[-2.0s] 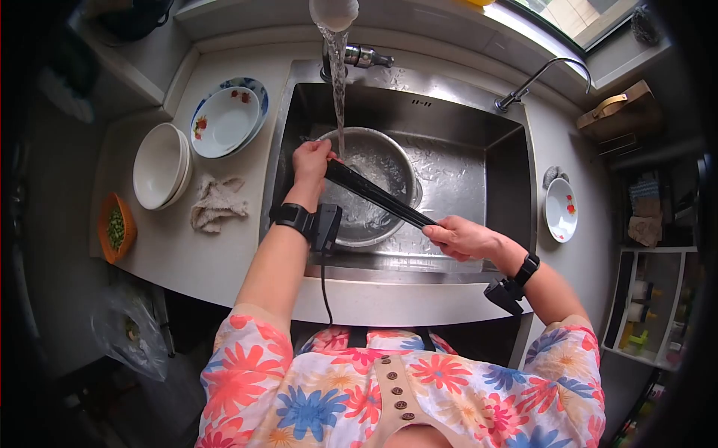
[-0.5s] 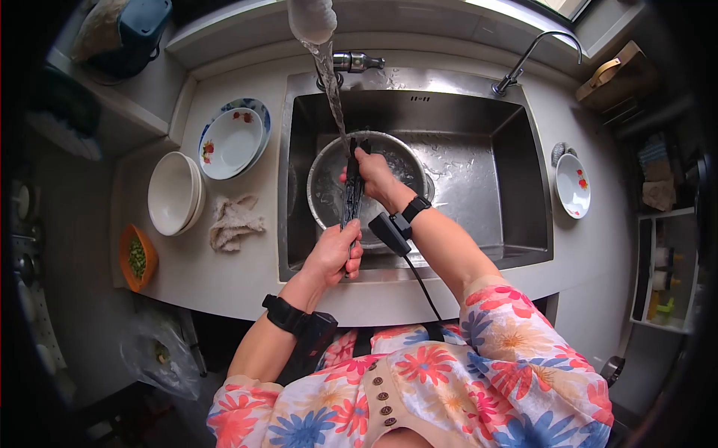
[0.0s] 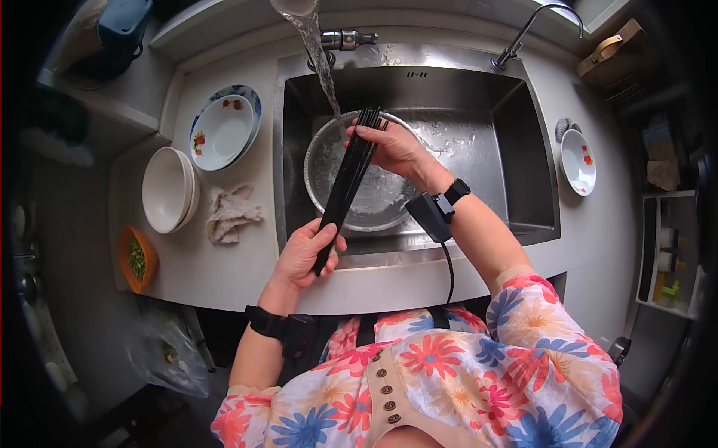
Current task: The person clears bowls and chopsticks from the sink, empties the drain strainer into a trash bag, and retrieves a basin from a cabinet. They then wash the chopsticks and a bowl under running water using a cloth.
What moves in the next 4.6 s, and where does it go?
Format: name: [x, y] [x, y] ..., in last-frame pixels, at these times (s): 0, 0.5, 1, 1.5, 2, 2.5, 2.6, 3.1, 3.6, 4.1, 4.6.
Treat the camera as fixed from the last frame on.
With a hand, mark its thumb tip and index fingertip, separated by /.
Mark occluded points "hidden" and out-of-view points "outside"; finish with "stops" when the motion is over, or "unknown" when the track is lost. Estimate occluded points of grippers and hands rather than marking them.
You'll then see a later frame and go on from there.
bundle of black chopsticks: [347, 188] [345, 188] [359, 205] [352, 195] [367, 156] [389, 180] [397, 189] [367, 175] [348, 178] [358, 178] [352, 167]
left hand: [331, 222]/[342, 228] [330, 218]/[334, 227] [354, 223]/[352, 238] [319, 218]/[307, 209] [363, 157]/[358, 161] [334, 134]/[345, 142] [328, 137]/[334, 143] [353, 217]/[343, 225] [351, 199]/[363, 211] [358, 201]/[371, 211] [351, 192]/[360, 198]
right hand: [361, 128]/[356, 123] [363, 126]/[358, 125] [369, 126]/[369, 134] [392, 196]/[395, 194] [389, 185]/[402, 203] [427, 208]/[445, 223] [449, 210]/[469, 223] [400, 145]/[404, 137] [344, 149]/[338, 155] [356, 137]/[351, 148] [353, 134]/[348, 143]

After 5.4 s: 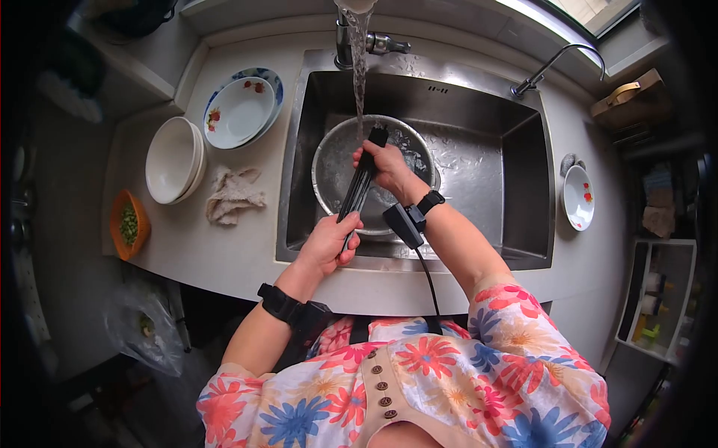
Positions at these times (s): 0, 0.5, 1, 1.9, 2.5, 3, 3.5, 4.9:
bundle of black chopsticks: [358, 188] [350, 182] [363, 178] [344, 196] [381, 144] [371, 167] [395, 177] [366, 188]
left hand: [355, 211]/[358, 225] [353, 207]/[352, 218] [360, 204]/[365, 215] [321, 218]/[312, 228] [331, 119]/[343, 134] [356, 142]/[361, 145] [365, 194]/[355, 188] [359, 220]/[355, 237]
right hand: [363, 142]/[361, 145] [362, 146]/[356, 150] [370, 146]/[363, 148] [382, 205]/[369, 153] [410, 181]/[416, 178] [409, 197]/[411, 191] [434, 184]/[439, 175] [409, 115]/[391, 124]

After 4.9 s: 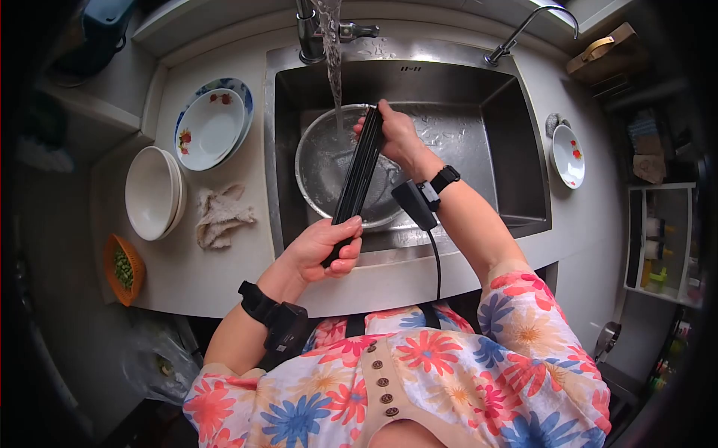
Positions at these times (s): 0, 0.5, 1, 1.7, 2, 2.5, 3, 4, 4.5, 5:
bundle of black chopsticks: [356, 184] [337, 173] [346, 179] [403, 188] [401, 199] [468, 177] [573, 160] hidden [698, 174] [691, 164]
left hand: [356, 218]/[356, 237] [340, 197]/[350, 212] [344, 215]/[346, 231] [376, 235]/[365, 240] [358, 219]/[348, 208] [468, 195]/[478, 160] [558, 183]/[553, 177] [494, 189]/[486, 190] [502, 188]/[493, 188] [494, 191]/[484, 191]
right hand: [386, 99]/[369, 112] [358, 128]/[353, 136] [360, 133]/[354, 140] [434, 143]/[433, 110] [448, 207]/[453, 196] [503, 193]/[508, 189] [586, 165]/[573, 167] unknown

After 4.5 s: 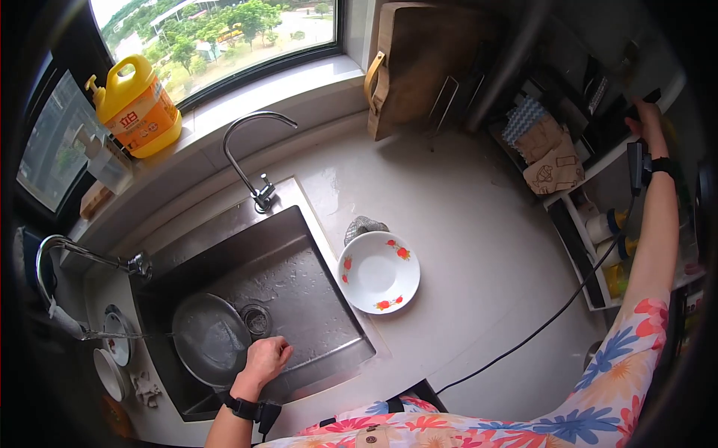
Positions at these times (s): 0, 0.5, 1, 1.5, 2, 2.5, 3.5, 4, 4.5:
bundle of black chopsticks: [637, 110] [621, 103] hidden hidden hidden hidden hidden hidden hidden
silver mesh scouring cloth: [222, 338] [222, 338] [222, 338] [222, 338] [222, 338] [222, 338] [193, 355] [191, 360] [225, 331]
left hand: [291, 349]/[286, 349] [283, 355]/[278, 355] [279, 360]/[274, 359] [273, 365]/[268, 365] [223, 386]/[221, 385] [179, 413]/[178, 411] [166, 388]/[161, 381] [189, 371]/[185, 364] [181, 378]/[173, 365]
right hand: [633, 92]/[634, 101] [610, 104]/[610, 112] [607, 122]/[608, 125] [583, 121]/[584, 117] [211, 305]/[215, 292] [132, 284]/[138, 258] [185, 360]/[189, 356] [187, 367]/[180, 352] [215, 333]/[220, 329]

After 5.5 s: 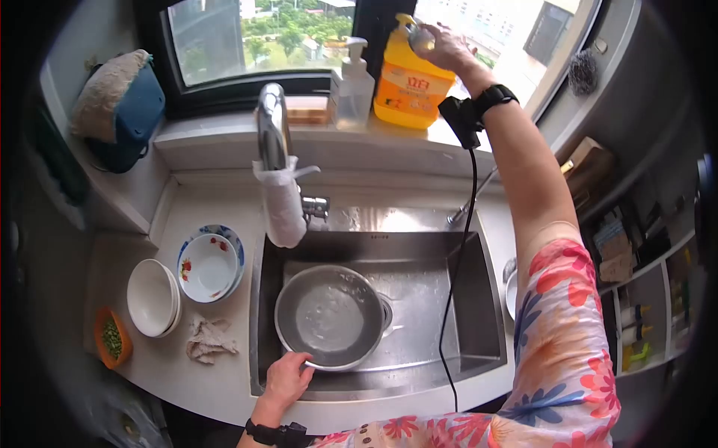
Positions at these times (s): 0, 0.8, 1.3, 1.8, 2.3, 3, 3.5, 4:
small white bowl with red flowers: [512, 295] [512, 295] [512, 295] [512, 295] [512, 295] [424, 289] [306, 317] [313, 319]
gray knitted dishcloth: [509, 268] [516, 244] [393, 307] [363, 323] [371, 346] [371, 346] [333, 349] [315, 320]
left hand: [313, 368]/[311, 359] [342, 365]/[342, 354] [290, 345]/[287, 336] [242, 314]/[244, 317] [344, 331]/[344, 324] [365, 315]/[365, 304] [290, 320]/[285, 301] [309, 312]/[310, 312]
right hand: [421, 47]/[421, 24] [519, 236]/[521, 242] [400, 286]/[399, 289] [355, 333]/[352, 329] [446, 305]/[434, 309] [442, 311]/[433, 313] [335, 345]/[330, 337] [323, 333]/[318, 329]

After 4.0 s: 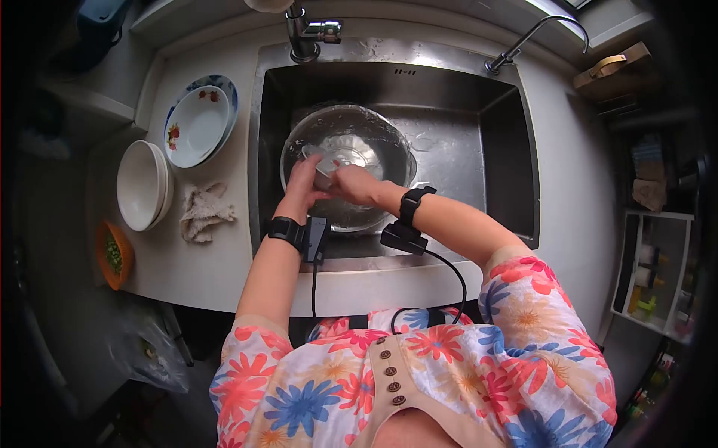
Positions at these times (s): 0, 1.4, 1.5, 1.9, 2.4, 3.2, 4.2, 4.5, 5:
small white bowl with red flowers: [325, 170] [349, 190] [338, 183] [331, 145] [334, 151] [333, 166] [347, 165] [343, 177] [330, 151]
gray knitted dishcloth: [325, 166] [328, 155] [340, 147] [352, 177] [368, 146] [357, 165] [354, 179] [352, 135] [349, 205]
left hand: [319, 162]/[321, 162] [325, 178]/[335, 161] [317, 173]/[328, 152] [310, 160]/[307, 130] [317, 167]/[317, 145] [312, 167]/[315, 146] [324, 168]/[323, 148] [320, 161]/[333, 139] [306, 147]/[308, 130]
right hand: [336, 187]/[330, 182] [340, 161]/[337, 150] [345, 159]/[343, 149] [344, 163]/[340, 162] [355, 152]/[357, 153] [347, 166]/[352, 169] [352, 189]/[347, 176] [355, 147]/[352, 132] [350, 177]/[356, 182]

